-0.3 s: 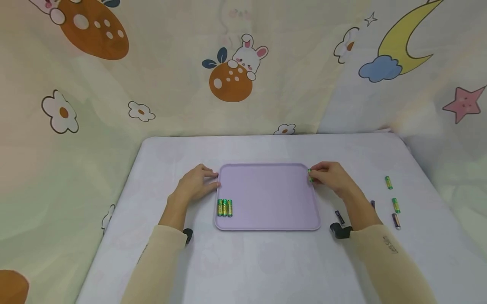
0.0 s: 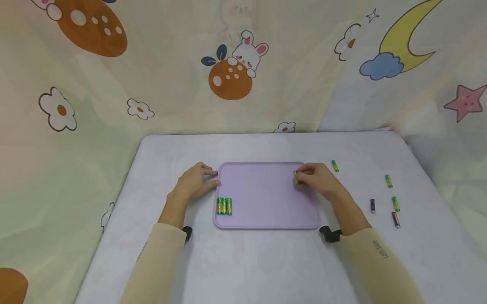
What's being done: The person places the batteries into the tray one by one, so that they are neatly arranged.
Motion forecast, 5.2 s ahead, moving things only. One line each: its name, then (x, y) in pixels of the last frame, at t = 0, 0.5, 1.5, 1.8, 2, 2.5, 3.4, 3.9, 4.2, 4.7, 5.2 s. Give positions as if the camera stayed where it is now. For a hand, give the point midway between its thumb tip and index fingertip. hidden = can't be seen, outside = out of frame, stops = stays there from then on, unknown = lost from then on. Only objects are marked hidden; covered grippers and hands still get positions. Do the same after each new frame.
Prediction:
green and yellow battery: (296, 177) (276, 184) (238, 205) (236, 205) stops
right hand: (298, 176) (278, 182) (239, 204) (237, 205) (236, 205) (243, 198) (276, 173) (303, 165) (314, 160) (328, 154) (340, 154)

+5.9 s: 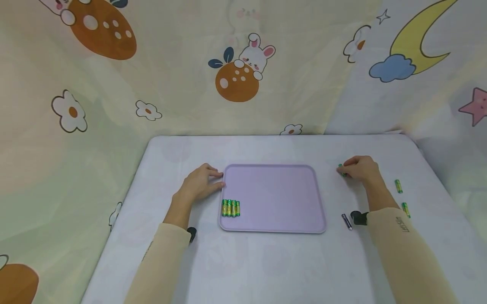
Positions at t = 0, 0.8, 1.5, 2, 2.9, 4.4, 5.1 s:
green and yellow battery: (342, 170) (320, 174) (285, 179) (256, 191) (241, 206) stops
right hand: (345, 168) (323, 171) (289, 178) (258, 191) (243, 205) (313, 183) (370, 179)

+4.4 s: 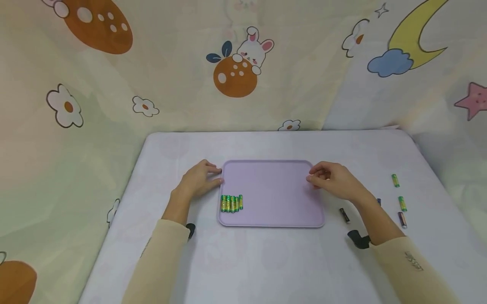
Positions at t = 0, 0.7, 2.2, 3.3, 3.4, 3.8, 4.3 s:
green and yellow battery: (403, 203) (403, 203) (404, 203) (328, 176) (320, 174) (295, 174) (263, 188)
right hand: (311, 178) (368, 174) (410, 200) (330, 173) (322, 171) (294, 172) (264, 186)

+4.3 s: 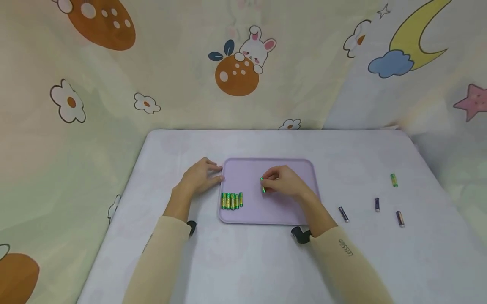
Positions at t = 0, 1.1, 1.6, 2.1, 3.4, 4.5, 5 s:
green and yellow battery: (263, 186) (245, 200) stops
right hand: (264, 184) (246, 198) (249, 197) (259, 194) (348, 158) (400, 164) (403, 176)

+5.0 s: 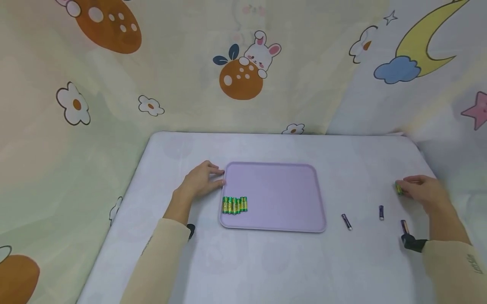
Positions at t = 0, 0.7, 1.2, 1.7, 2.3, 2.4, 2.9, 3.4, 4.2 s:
green and yellow battery: (399, 187) (390, 187) (364, 182) (314, 183) (264, 201) (260, 202) (251, 205) stops
right hand: (408, 183) (396, 185) (364, 180) (317, 181) (266, 201) (262, 202) (253, 204) (252, 203) (281, 201)

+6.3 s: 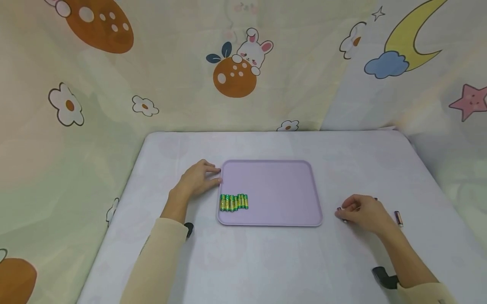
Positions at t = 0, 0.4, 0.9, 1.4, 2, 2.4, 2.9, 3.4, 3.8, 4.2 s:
slim black battery: (342, 215) (341, 213) (323, 201) (294, 194) (260, 198) (254, 201) (249, 201) stops
right hand: (343, 213) (342, 211) (325, 199) (296, 192) (261, 196) (255, 199) (252, 199) (266, 195) (280, 189) (292, 186)

